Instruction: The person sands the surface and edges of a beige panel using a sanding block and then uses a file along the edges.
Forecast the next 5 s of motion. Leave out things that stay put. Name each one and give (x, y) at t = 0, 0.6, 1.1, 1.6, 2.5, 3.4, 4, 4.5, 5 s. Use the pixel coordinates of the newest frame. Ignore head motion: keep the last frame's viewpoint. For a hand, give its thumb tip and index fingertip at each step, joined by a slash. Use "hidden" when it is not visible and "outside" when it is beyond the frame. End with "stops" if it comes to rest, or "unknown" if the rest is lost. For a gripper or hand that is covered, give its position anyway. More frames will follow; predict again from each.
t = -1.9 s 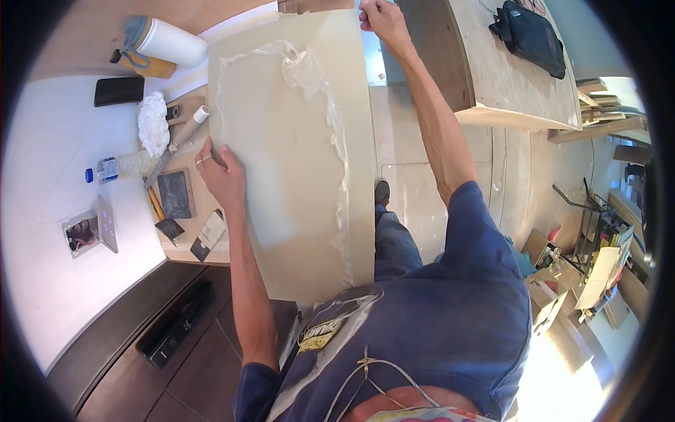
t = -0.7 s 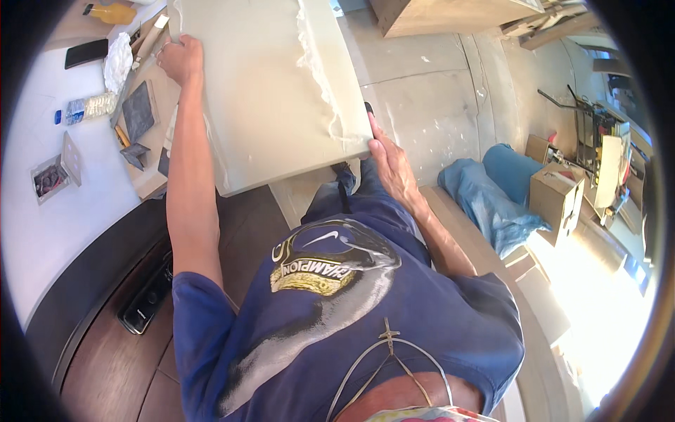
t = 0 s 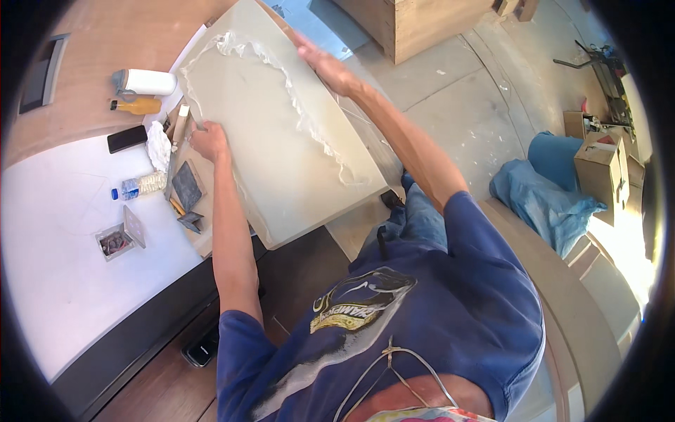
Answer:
beige panel: (276, 135) (251, 101) (248, 88) (250, 108) (283, 126) (276, 152) (249, 150) stops
dark sanding block: (188, 185) (188, 185) (188, 185) (188, 185) (188, 185) (188, 185) (188, 178) (173, 180) (316, 107)
left hand: (206, 121)/(195, 124) (203, 139)/(193, 143) (205, 142)/(193, 144) (203, 141)/(193, 142) (207, 127)/(199, 129) (236, 130)/(224, 122) (198, 175)/(177, 179) (184, 178)/(162, 178) (302, 129)/(291, 86)
right hand: (297, 51)/(297, 32) (244, 25)/(252, 13) (238, 12)/(237, 13) (248, 6)/(243, 11) (297, 71)/(295, 68) (451, 219)/(454, 203) (479, 121)/(475, 108) (294, 136)/(301, 85) (307, 73)/(297, 43)

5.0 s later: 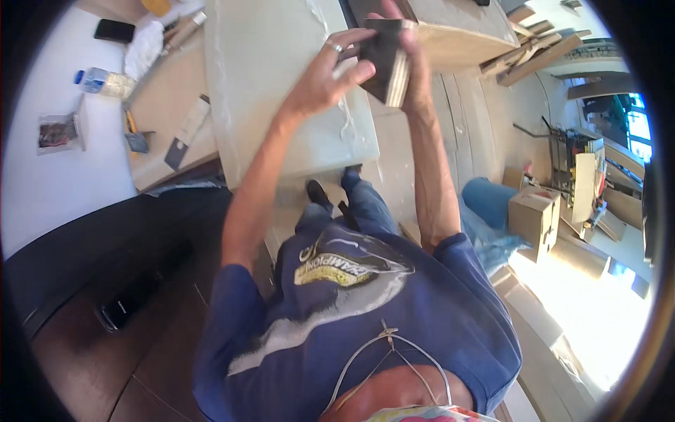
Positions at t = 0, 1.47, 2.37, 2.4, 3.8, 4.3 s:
beige panel: (282, 69) (304, 82) (282, 86) (285, 83) (286, 49) (285, 46)
dark sanding block: (386, 61) (376, 58) (359, 68) (372, 95) outside outside
left hand: (371, 69)/(368, 35) outside outside outside outside outside
right hand: (408, 33)/(384, 11) (345, 70)/(363, 44) (344, 51)/(360, 31) (357, 81)/(373, 59) outside outside

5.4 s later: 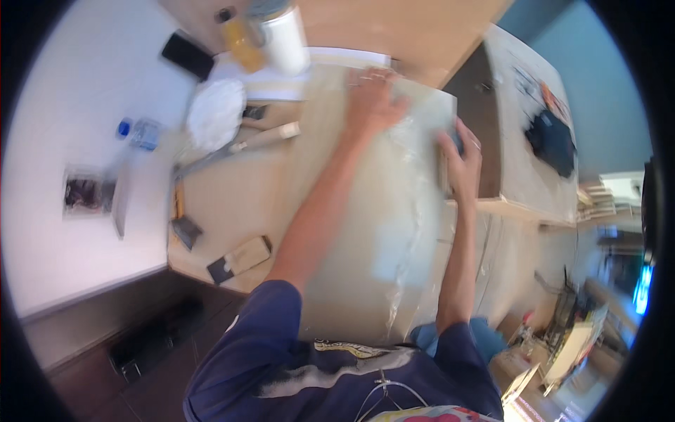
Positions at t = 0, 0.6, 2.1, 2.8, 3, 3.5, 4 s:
beige panel: (364, 200) (350, 205) (356, 212) stops
dark sanding block: (451, 153) (423, 264) (430, 246) (429, 245) stops
black smartphone: (188, 56) (188, 56) (214, 68) (202, 73) (190, 69) (200, 72) (189, 72)
left hand: (402, 102)/(392, 78) (389, 96)/(382, 78) (198, 73)/(214, 51) (214, 60)/(232, 37) (179, 76)/(194, 45) (180, 84)/(200, 46) (181, 71)/(189, 36)
right hand: (439, 135)/(451, 119) (395, 255)/(424, 232) (409, 242)/(436, 221) (398, 237)/(426, 215) (401, 235)/(427, 213) unknown

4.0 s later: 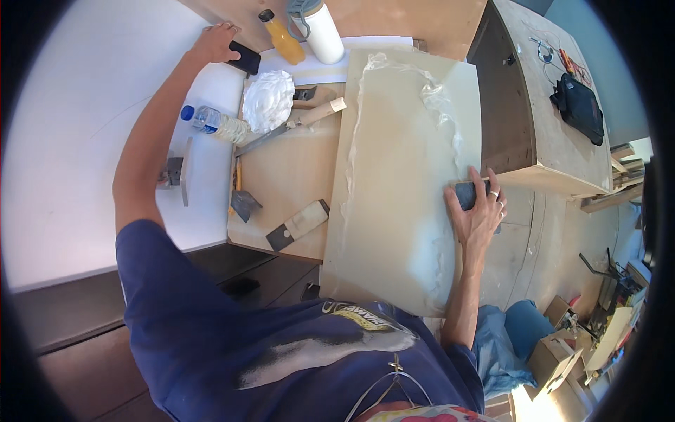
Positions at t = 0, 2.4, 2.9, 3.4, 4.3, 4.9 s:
beige panel: (401, 174) (409, 180) (410, 185) (402, 225) (391, 195) (388, 204)
dark sanding block: (472, 197) (472, 200) (474, 198) (471, 199) (449, 283) (451, 300)
right hand: (450, 193)/(473, 171) (448, 198)/(470, 171) (449, 197)/(472, 172) (447, 189)/(471, 166) (433, 282)/(460, 256) (432, 299)/(462, 270)

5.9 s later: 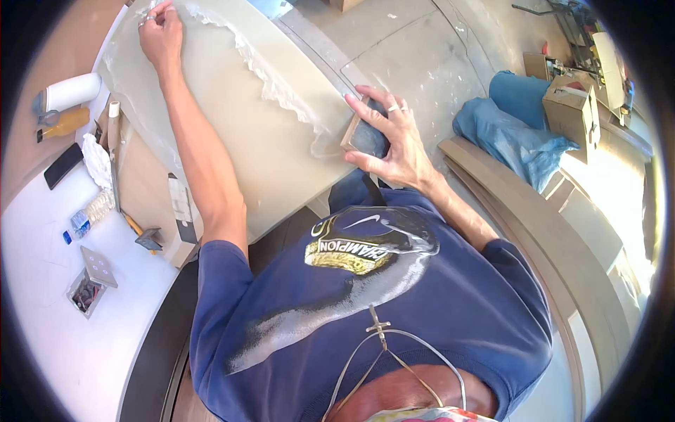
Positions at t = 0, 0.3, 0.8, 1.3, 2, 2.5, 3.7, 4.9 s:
beige panel: (227, 116) (229, 105) (233, 93) (217, 79) (210, 74) hidden (197, 76) (197, 70)
dark sanding block: (366, 129) (284, 38) (295, 44) outside outside outside outside outside
right hand: (339, 149)/(336, 94) (270, 70)/(272, 20) (282, 81)/(284, 30) outside outside outside outside outside

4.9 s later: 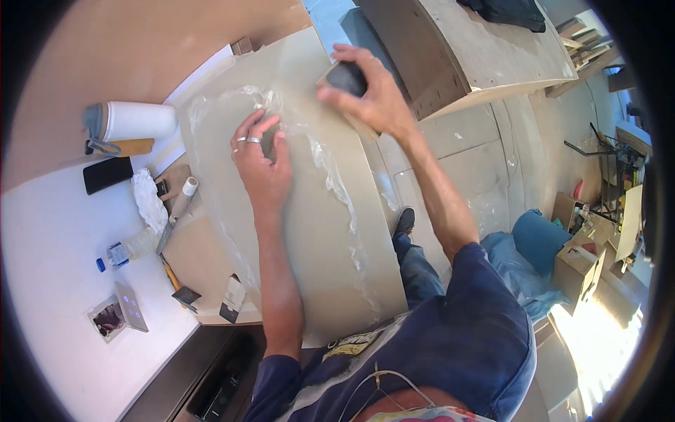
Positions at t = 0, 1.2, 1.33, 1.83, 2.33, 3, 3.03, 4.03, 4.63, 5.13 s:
beige panel: (290, 190) (296, 198) (294, 201) (295, 203) (288, 205) (298, 208) (297, 208) (304, 223) (309, 213) (308, 226)
dark sanding block: (349, 87) (322, 44) (324, 44) (330, 55) (330, 75) (329, 50) (331, 59) (393, 260) (403, 269) (399, 299)
left hand: (278, 135)/(275, 121) (281, 127)/(280, 113) (281, 127)/(278, 114) (283, 127)/(279, 113) (277, 131)/(272, 117) (286, 121)/(283, 109) (284, 122)/(280, 111) (298, 106)/(268, 88) (303, 98)/(274, 78) (296, 107)/(268, 90)
right hand: (320, 85)/(334, 53) (285, 35)/(313, 9) (292, 58)/(318, 31) (291, 70)/(315, 35) (285, 89)/(310, 42) (285, 35)/(314, 8) (282, 42)/(311, 13) (370, 273)/(400, 225) (377, 286)/(409, 235) (381, 305)/(407, 269)

